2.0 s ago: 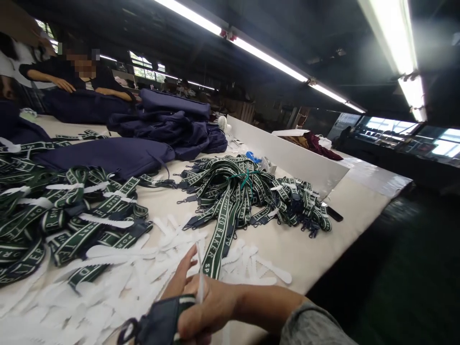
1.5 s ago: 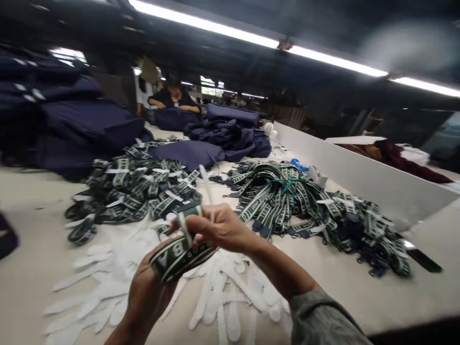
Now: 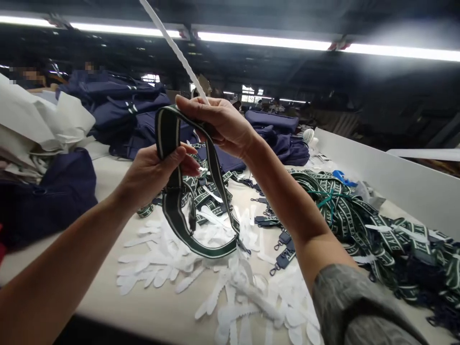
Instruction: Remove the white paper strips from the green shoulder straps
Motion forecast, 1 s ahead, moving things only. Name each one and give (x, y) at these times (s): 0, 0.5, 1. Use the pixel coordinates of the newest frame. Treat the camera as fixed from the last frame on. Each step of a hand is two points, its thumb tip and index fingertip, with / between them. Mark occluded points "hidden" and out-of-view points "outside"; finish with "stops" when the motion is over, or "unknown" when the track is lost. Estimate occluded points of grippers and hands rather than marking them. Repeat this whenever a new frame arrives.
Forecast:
green lettered shoulder strap: (171, 177) (189, 168) (149, 94)
white serrated paper strip: (176, 50) outside (190, 97)
left hand: (190, 149)/(194, 154) (189, 138)/(188, 138) outside
right hand: (174, 103)/(197, 119) (195, 33)/(224, 61) (186, 124)/(218, 128)

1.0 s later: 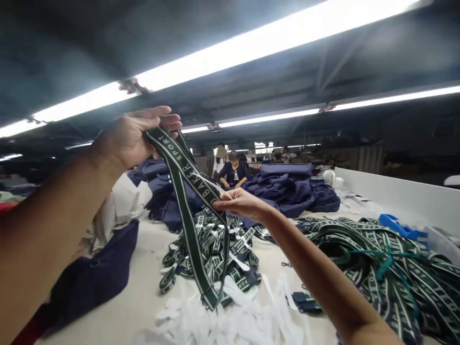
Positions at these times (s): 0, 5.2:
green lettered shoulder strap: (188, 192) outside
white serrated paper strip: (214, 186) (189, 295)
left hand: (165, 120)/(171, 111) (177, 338)/(183, 337)
right hand: (211, 208)/(236, 202) (189, 328)/(174, 338)

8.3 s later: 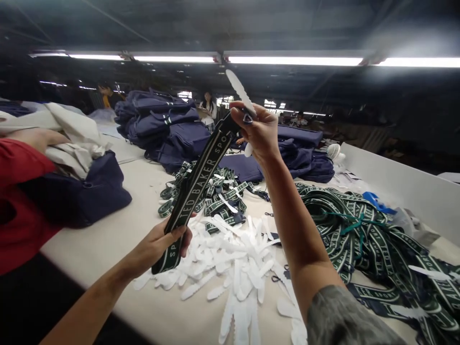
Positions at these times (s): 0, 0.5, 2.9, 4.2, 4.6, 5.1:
green lettered shoulder strap: (197, 190) (190, 211) (182, 229) (175, 280) (187, 289) (179, 280)
white serrated paper strip: (242, 96) (204, 111) (198, 234) (202, 243) (206, 232) (209, 266)
left hand: (187, 226)/(195, 222) (200, 212)/(191, 204) unknown
right hand: (230, 110)/(228, 108) (202, 126)/(198, 123) (182, 235)/(181, 233) (196, 235)/(195, 241) (200, 234)/(198, 229) (196, 264)/(195, 261)

